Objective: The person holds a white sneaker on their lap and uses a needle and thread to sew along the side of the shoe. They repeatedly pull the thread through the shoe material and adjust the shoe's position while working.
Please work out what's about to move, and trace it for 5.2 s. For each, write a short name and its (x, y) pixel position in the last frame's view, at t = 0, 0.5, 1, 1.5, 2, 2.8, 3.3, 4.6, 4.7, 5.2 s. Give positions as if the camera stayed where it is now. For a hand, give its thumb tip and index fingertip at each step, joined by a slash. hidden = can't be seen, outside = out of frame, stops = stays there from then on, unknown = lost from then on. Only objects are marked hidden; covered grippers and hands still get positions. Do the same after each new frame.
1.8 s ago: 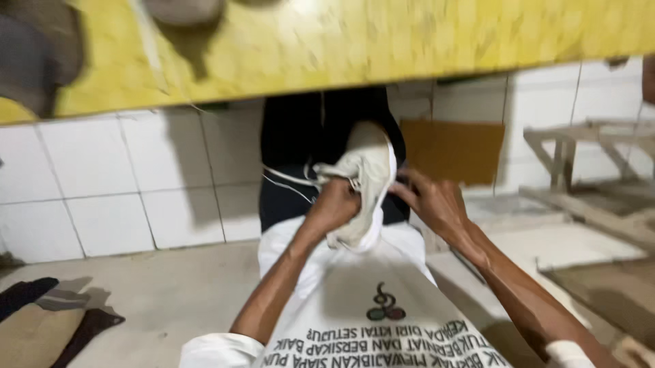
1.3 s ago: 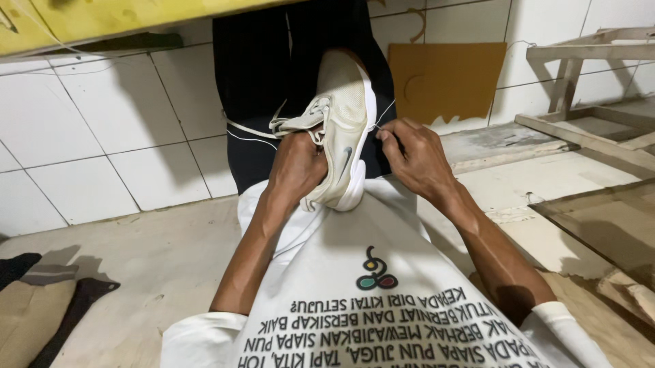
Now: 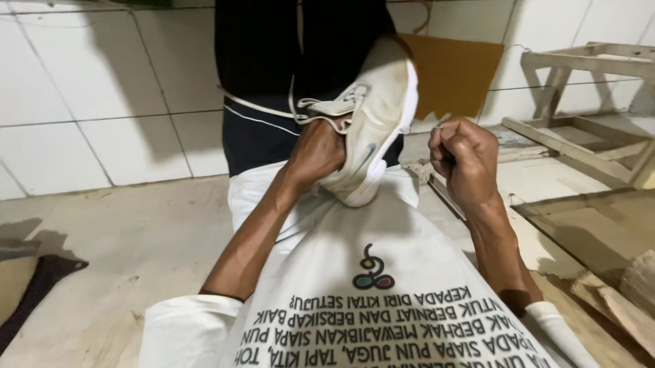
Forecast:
white sneaker: (376, 123) (370, 119) (363, 122) (364, 122) (369, 111) (339, 114) (348, 135) (335, 132) (333, 134) (330, 142)
wooden-handled sewing awl: hidden hidden (441, 133) hidden hidden (451, 107) hidden (391, 87) (389, 89) (376, 101)
white sewing thread: (264, 123) (410, 125) (402, 126) (260, 127) (406, 124) (402, 95) (394, 129) (259, 137) (263, 141) (228, 140)
left hand: (368, 133)/(373, 128) (357, 131)/(363, 125) (358, 151)/(358, 142) (357, 159)/(366, 143) (361, 148)/(376, 116) (348, 148)/(347, 116) (346, 159)/(348, 133) (208, 131)/(221, 149) (207, 122)/(220, 137) (199, 136)/(203, 151)
right hand: (446, 141)/(434, 146) (427, 147)/(420, 145) (420, 132)/(420, 126) (411, 151)/(401, 128) (419, 134)/(425, 137) (439, 95)/(434, 89) (474, 142)/(483, 133) (358, 93)/(376, 95) (356, 94)/(372, 94) (347, 104)/(361, 101)

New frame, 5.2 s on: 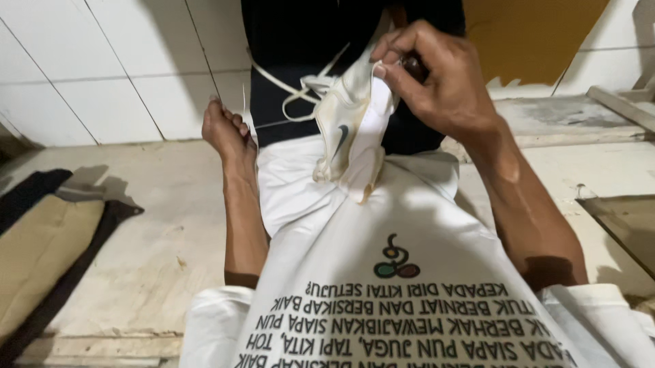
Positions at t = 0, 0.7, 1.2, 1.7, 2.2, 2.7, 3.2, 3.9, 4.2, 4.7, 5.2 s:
white sneaker: (353, 118) (385, 87) (413, 65) (413, 63) (421, 78) (407, 82) (388, 88) stops
wooden-handled sewing awl: (412, 65) (474, 38) hidden hidden hidden (454, 87) (439, 85) (506, 108) (470, 121) stops
white sewing thread: (246, 107) (273, 85) (306, 61) (306, 61) (306, 61) (300, 62) (270, 70) (263, 62) stops
left hand: (215, 103)/(221, 120) (336, 191)/(325, 157) (422, 168)/(440, 161) (408, 166)/(432, 160) (396, 181)/(410, 173) (365, 141)/(384, 113) (416, 81)/(412, 76) (402, 102)/(399, 85) (400, 109)/(394, 89) stops
right hand: (376, 70)/(393, 67) (445, 31)/(461, 34) (448, 60)/(449, 65) (444, 51)/(439, 52) (472, 68)/(465, 64) (479, 67)/(472, 70) (468, 64)/(464, 69) (492, 114)/(489, 83) (441, 124)/(437, 98) (440, 121)/(430, 102) (440, 120)/(428, 101)

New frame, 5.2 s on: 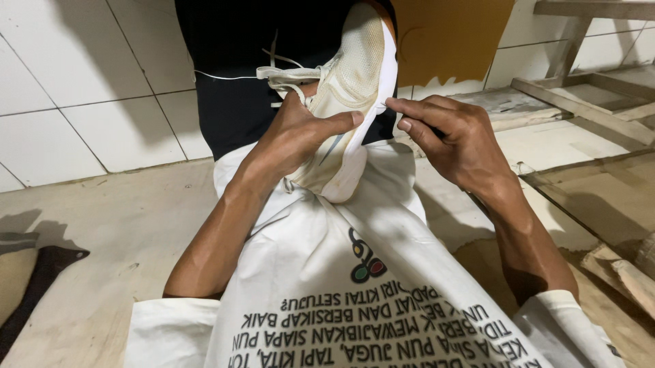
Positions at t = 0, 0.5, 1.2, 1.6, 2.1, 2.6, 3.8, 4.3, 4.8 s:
white sneaker: (350, 100) (349, 100) (358, 103) (356, 103) (361, 106) (353, 109) (319, 95) (334, 101) (343, 106)
wooden-handled sewing awl: (430, 128) (430, 126) (442, 131) (441, 127) (436, 125) (413, 132) (383, 73) (399, 90) (405, 103)
white sewing thread: (225, 77) (225, 77) (225, 77) (225, 77) (225, 77) (225, 77) (245, 113) (230, 124) (214, 91)
left hand: (363, 121)/(357, 101) (353, 122)/(349, 103) (369, 128)/(368, 117) (367, 126)/(369, 110) (367, 133)/(369, 130) (360, 135)/(362, 129) (285, 112)/(284, 118) (233, 117)/(227, 123) (304, 120)/(309, 126)
right hand: (402, 127)/(389, 109) (401, 128)/(388, 110) (412, 135)/(400, 121) (411, 132)/(397, 113) (411, 127)/(416, 129) (397, 120)/(417, 139) (369, 76)/(373, 73) (382, 91)/(388, 89) (384, 106)/(391, 100)

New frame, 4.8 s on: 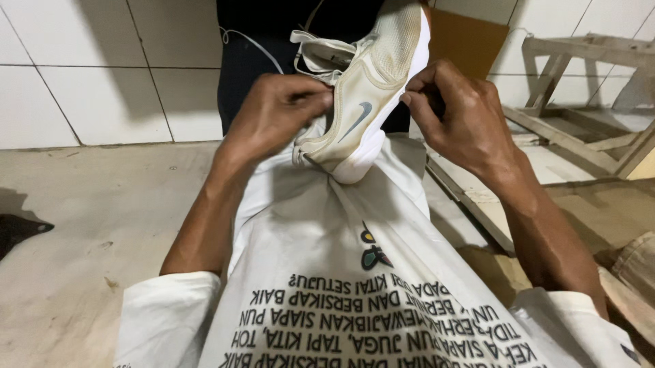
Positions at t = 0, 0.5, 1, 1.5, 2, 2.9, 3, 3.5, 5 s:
white sneaker: (368, 94) (387, 91) (392, 89) (400, 90) (389, 90) (386, 93) (385, 92) (383, 87) (369, 72)
wooden-handled sewing awl: (432, 98) (440, 104) (440, 101) (441, 100) (444, 107) (437, 114) (457, 122) (476, 112) (450, 88)
white sewing thread: (261, 49) (278, 60) (283, 57) (291, 56) (287, 57) (287, 57) (283, 56) (450, 86) (420, 75)
left hand: (328, 103)/(332, 110) (391, 107)/(387, 107) (392, 109)/(380, 108) (395, 107)/(378, 112) (354, 105)/(354, 111) (355, 106)/(351, 107) (351, 103)/(347, 108) (348, 96)/(346, 102) (360, 93)/(345, 105)
right hand: (411, 99)/(418, 94) (413, 107)/(430, 101) (417, 107)/(436, 84) (423, 106)/(433, 50) (413, 103)/(453, 53) (421, 111)/(416, 80) (445, 115)/(438, 97) (465, 110)/(466, 79) (434, 83)/(433, 85)

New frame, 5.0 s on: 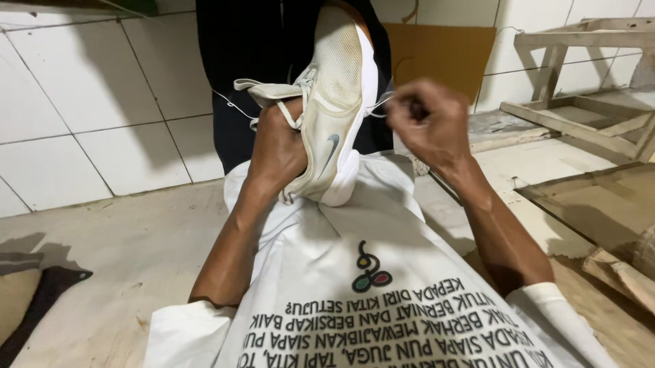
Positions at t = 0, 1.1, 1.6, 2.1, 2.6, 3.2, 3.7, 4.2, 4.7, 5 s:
white sneaker: (334, 108) (328, 129) (325, 159) (322, 165) (337, 160) (346, 144) (359, 120) stops
wooden-handled sewing awl: (414, 109) (404, 140) (379, 96) (376, 104) (396, 101) (438, 114) (469, 123) (427, 143) (428, 145) (432, 145)
white sewing thread: (379, 104) (373, 134) (354, 138) (263, 171) (370, 115) (389, 105) (414, 125) (261, 139) stops
left hand: (330, 127)/(317, 139) (325, 145)/(324, 136) (331, 160)/(326, 155) (246, 192)/(262, 191) (223, 193)/(211, 172) (350, 142)/(331, 126) (364, 135)/(353, 114) (360, 134)/(346, 113) (361, 134)/(357, 116) (365, 137)/(364, 117)
right hand: (400, 107)/(399, 109) (401, 132)/(382, 132) (348, 98)/(359, 106) (352, 100)/(357, 113) (371, 98)/(378, 112) (393, 86)/(397, 97) (452, 118)/(460, 111) (409, 145)/(399, 124) stops

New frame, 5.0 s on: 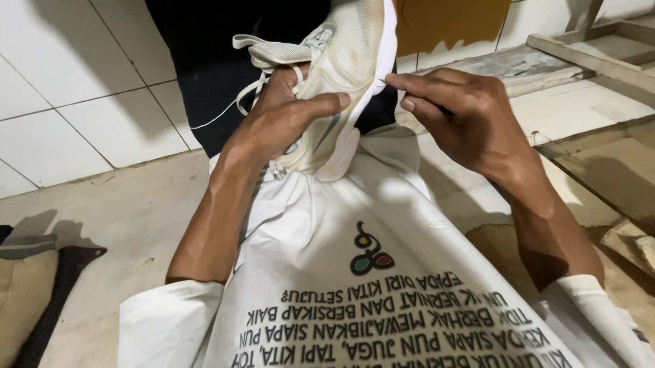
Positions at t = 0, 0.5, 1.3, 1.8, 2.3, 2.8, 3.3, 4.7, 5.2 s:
white sneaker: (340, 82) (364, 94) (354, 95) (369, 71) (379, 128) (374, 118) (400, 108) (137, 137) (60, 38)
wooden-handled sewing awl: (435, 107) (440, 121) (445, 112) (448, 106) hidden hidden hidden (284, 54) hidden
white sewing thread: (213, 119) (213, 119) (213, 119) (202, 98) (229, 94) (204, 102) (204, 84) (179, 227) outside
left hand: (350, 103)/(350, 74) (374, 123)/(374, 114) (364, 118)/(362, 112) (376, 143)/(375, 117) (379, 177)/(371, 169) (377, 156)/(369, 129) (400, 152)/(428, 108) (137, 169)/(121, 113) (40, 71)/outside
right hand: (407, 107)/(391, 82) (420, 119)/(420, 118) (398, 102)/(405, 108) (410, 114)/(434, 78) (423, 101)/(445, 57) (412, 100)/(435, 54) (441, 74)/(462, 52) unknown

